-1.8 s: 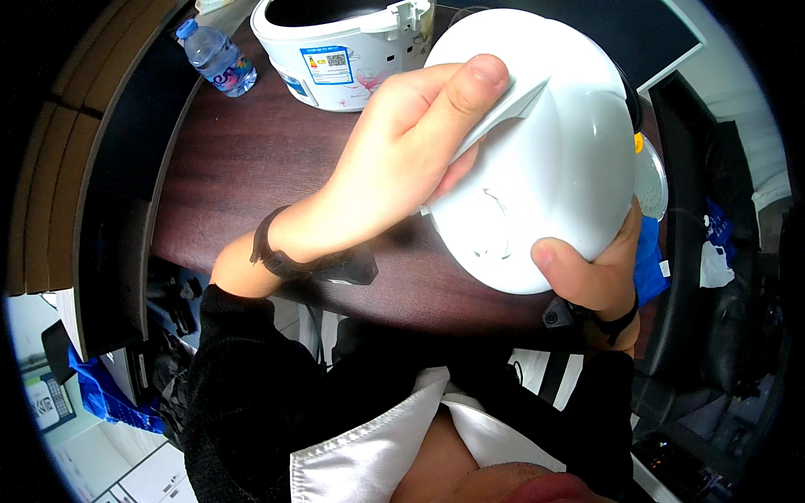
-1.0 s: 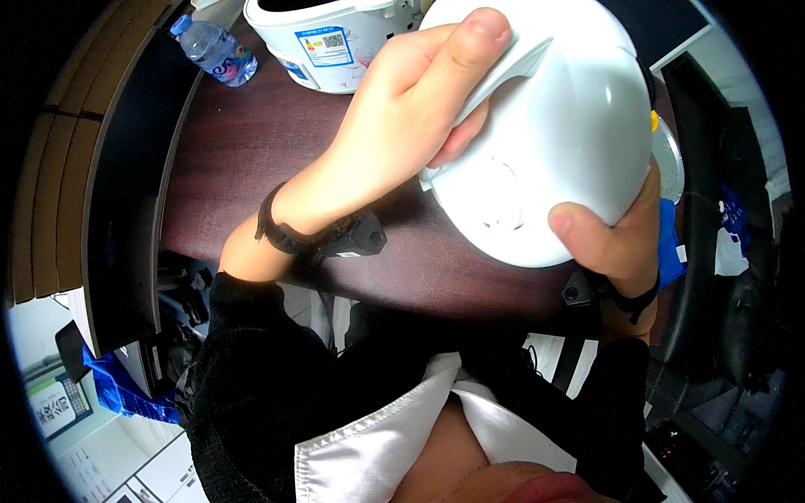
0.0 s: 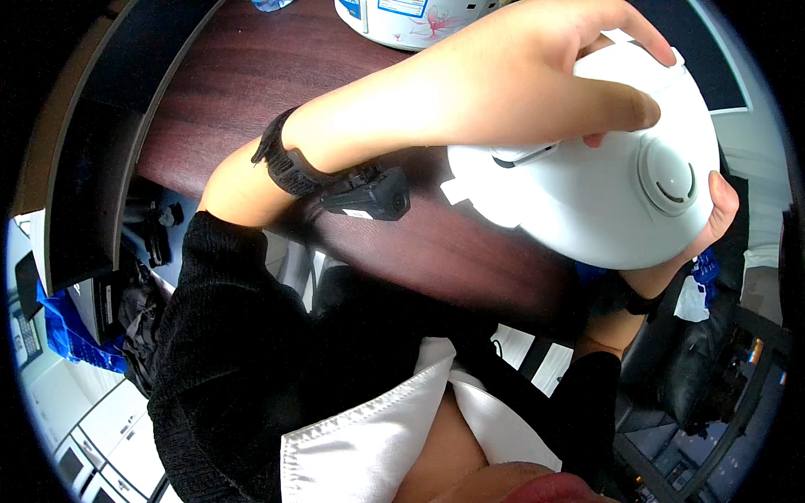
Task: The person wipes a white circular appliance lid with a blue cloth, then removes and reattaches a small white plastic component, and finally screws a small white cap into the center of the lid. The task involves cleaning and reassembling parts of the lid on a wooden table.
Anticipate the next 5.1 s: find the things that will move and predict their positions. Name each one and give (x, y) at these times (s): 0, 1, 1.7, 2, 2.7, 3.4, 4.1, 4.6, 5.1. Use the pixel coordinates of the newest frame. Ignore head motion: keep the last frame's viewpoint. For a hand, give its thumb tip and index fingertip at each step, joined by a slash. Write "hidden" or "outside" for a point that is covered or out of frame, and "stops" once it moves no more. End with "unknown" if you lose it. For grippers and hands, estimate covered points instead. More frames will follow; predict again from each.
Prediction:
white rice cooker lid: (591, 163) (642, 116) (531, 148) (520, 154) (528, 157) (539, 165) (532, 143) (543, 138) (559, 139)
white slotted steam vent cap: (667, 174) (692, 205) (556, 208) (542, 216) (547, 229) (546, 244) (526, 219) (498, 206) (486, 197)
left hand: (664, 135)/(676, 58) (606, 60)/(613, 72) (522, 98)/(532, 96) (520, 125)/(527, 121) (516, 176)/(522, 147) (519, 207)/(535, 160) (493, 182)/(502, 127) (460, 154)/(468, 101) (441, 118)/(442, 65)
right hand: (713, 180)/(662, 119) (712, 215)/(687, 162) (603, 173)/(634, 153) (524, 163)/(541, 170) (524, 186)/(541, 182) (529, 205)/(541, 192) (571, 207)/(585, 177) (592, 200)/(595, 162) (607, 228)/(621, 192)

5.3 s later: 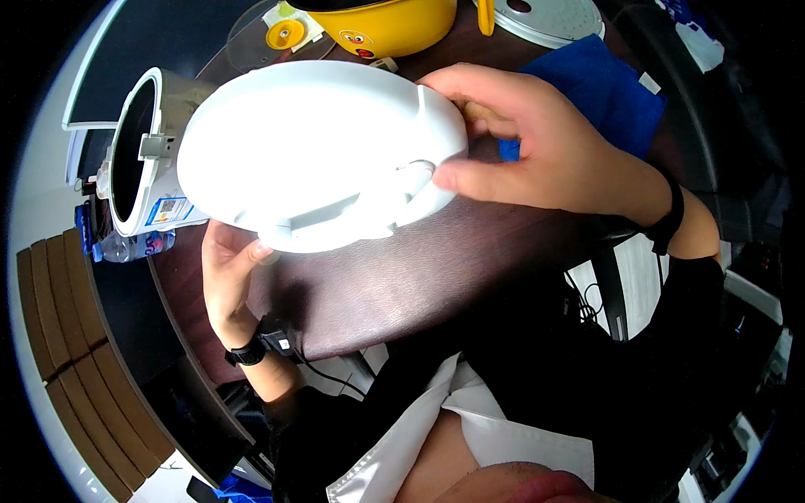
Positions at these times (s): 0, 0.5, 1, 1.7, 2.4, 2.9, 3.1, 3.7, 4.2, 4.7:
white rice cooker lid: (322, 156) (325, 137) (335, 139) (358, 165) (367, 162) stops
white slotted steam vent cap: (380, 231) (392, 226) (421, 282) (421, 282) (427, 282) (356, 174) (367, 117) (352, 151) (356, 157) (347, 184)
off-white cylindrical steam valve cup: (266, 248) (266, 248) (266, 248) (269, 245) (271, 242) (274, 198) (294, 175) (317, 190) (324, 196) (296, 203)
left hand: (270, 243)/(246, 195) (268, 246)/(233, 198) (271, 223)/(251, 185) (297, 210)/(292, 189) (284, 253)/(269, 220) (298, 205)/(291, 163) (309, 176)/(308, 139) (286, 172)/(331, 145) (312, 185)/(341, 149) (346, 227)/(301, 162)
right hand: (433, 194)/(402, 119) (432, 199)/(413, 98) (428, 136)/(419, 73) (408, 108)/(428, 89) (449, 299)/(407, 277) (336, 164)/(319, 174) (349, 90)/(322, 142) (312, 123)/(327, 129) (316, 146)/(326, 134) (319, 240)/(309, 143)

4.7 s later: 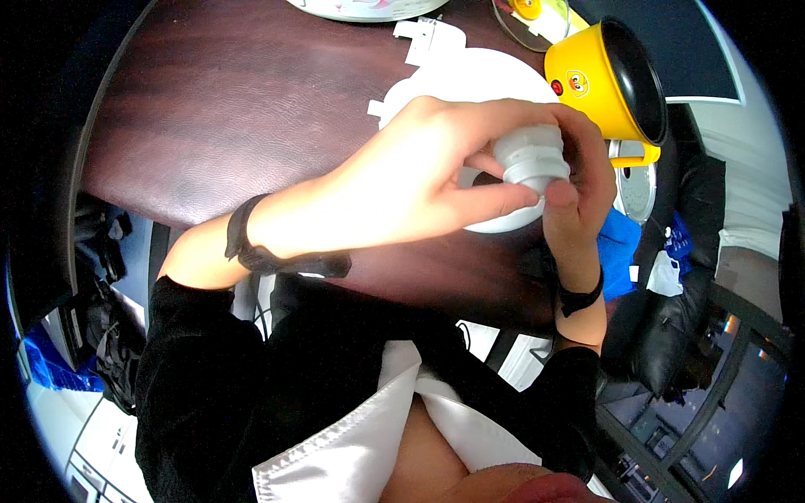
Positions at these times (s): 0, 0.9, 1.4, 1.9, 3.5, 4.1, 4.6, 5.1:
white rice cooker lid: (478, 136) (478, 136) (478, 136) (478, 136) (478, 136) (478, 136) (483, 133) (498, 139)
white slotted steam vent cap: (538, 169) (546, 152) (593, 139) (603, 132) (502, 190) (502, 191) (519, 192) (542, 205)
off-white cylindrical steam valve cup: (527, 141) (541, 117) (521, 114) (519, 188) hidden hidden hidden hidden
left hand: (509, 191)/(544, 121) (517, 174)/(558, 96) (495, 138)/(518, 95) (489, 202)/(533, 185) (421, 240)/(478, 219) (381, 178)/(377, 141) (392, 173)/(409, 142) (466, 190)/(477, 169)
right hand: (535, 195)/(543, 112) (511, 169)/(556, 122) (589, 150)/(580, 109) (611, 148)/(593, 116) (501, 214)/(507, 171) (492, 213)/(496, 163) (503, 211)/(514, 170) (526, 225)/(543, 183)

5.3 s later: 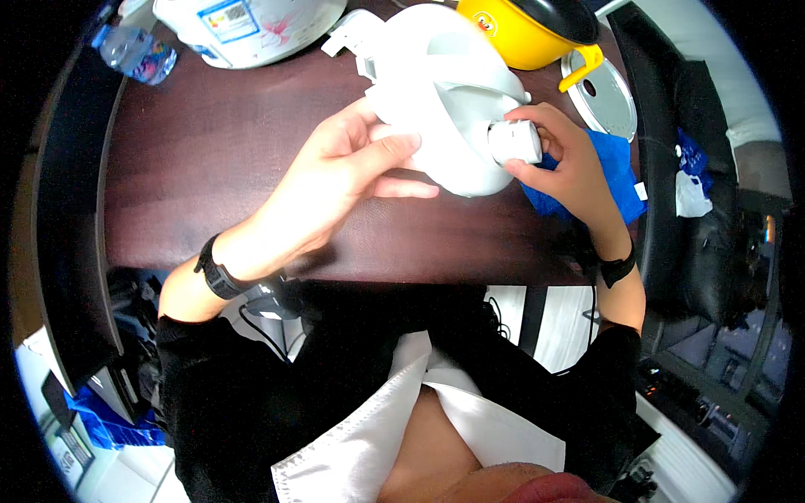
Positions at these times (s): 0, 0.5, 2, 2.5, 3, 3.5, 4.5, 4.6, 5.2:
white rice cooker lid: (447, 101) (483, 97) (405, 114) (393, 112) (376, 107) (371, 104) stops
white slotted steam vent cap: (517, 142) (526, 194) (486, 186) (464, 212) (461, 198) (441, 144) (426, 150) stops
off-white cylindrical steam valve cup: hidden hidden (456, 125) (411, 120) (382, 133) (380, 133) (362, 128) stops
left hand: (411, 134)/(427, 116) (503, 187)/(498, 87) (417, 139)/(421, 127) (373, 125)/(389, 114) (363, 123)/(375, 120) (343, 128)/(366, 123) (305, 98)/(352, 101) (315, 101)/(353, 105) (323, 110)/(356, 112)
right hand: (508, 166)/(508, 117) (488, 230)/(519, 149) (451, 221)/(463, 149) (441, 243)/(443, 181) (446, 221)/(444, 174) (402, 160)/(432, 137) (397, 160)/(424, 137) stops

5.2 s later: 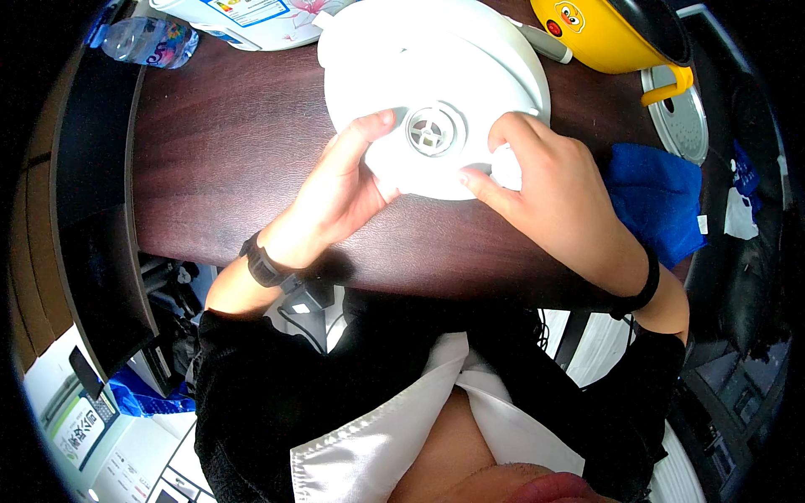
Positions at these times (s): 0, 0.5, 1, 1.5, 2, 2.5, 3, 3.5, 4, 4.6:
white rice cooker lid: (435, 96) (439, 98) (435, 100) (426, 99) (426, 100) (436, 90) (601, 120) (610, 153) (624, 153) (625, 123)
white slotted steam vent cap: (507, 167) (501, 169) (476, 122) (462, 131) (461, 132) (493, 151) hidden hidden hidden hidden
off-white cylindrical steam valve cup: (431, 131) (438, 135) (445, 135) hidden hidden hidden (579, 143) (609, 173) (619, 159) (633, 106)
left hand: (385, 109)/(422, 107) (399, 124)/(432, 123) (407, 127)/(443, 120) (409, 127)/(453, 116) (409, 132)/(452, 117) (449, 170)/(471, 134) (541, 177)/(572, 125) (575, 208)/(599, 147) (583, 198)/(602, 134) (624, 148)/(621, 99)
right hand: (468, 178)/(505, 152) (466, 180)/(480, 141) (464, 134)/(464, 102) (466, 165)/(462, 111) (483, 159)/(452, 109) (507, 183)/(478, 122) (576, 205)/(615, 123) (575, 215)/(642, 142) (591, 223)/(650, 149) (660, 155)/(650, 112)

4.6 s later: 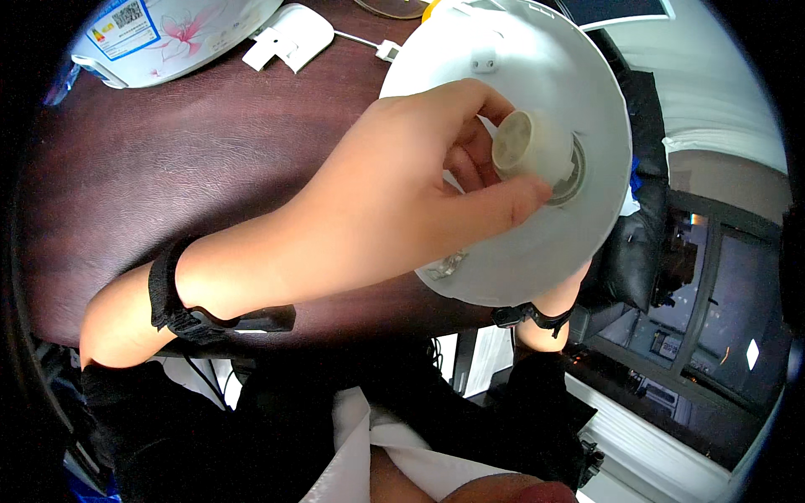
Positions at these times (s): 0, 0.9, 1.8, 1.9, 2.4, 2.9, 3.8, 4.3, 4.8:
white rice cooker lid: (509, 151) (510, 145) (518, 157) (520, 157) (529, 165) (543, 158) (544, 157) (515, 150) (483, 174)
off-white cylindrical steam valve cup: (531, 147) (517, 132) (534, 158) (533, 159) (533, 150) (549, 152) (561, 157) (553, 162) (562, 156)
left hand: (519, 196)/(515, 137) (506, 187)/(509, 118) (511, 218)/(508, 140) (508, 219)/(504, 144) (548, 220)/(540, 139) (532, 197)/(508, 144) (521, 205)/(547, 113) (480, 211)/(541, 139) (513, 184)/(548, 145)
right hand: (548, 182)/(538, 136) (558, 177)/(541, 132) (527, 167)/(535, 126) (533, 167)/(538, 127) (520, 175)/(544, 136) (528, 183)/(559, 169) (542, 184)/(564, 153) (534, 177)/(550, 146) (551, 149)/(520, 111)

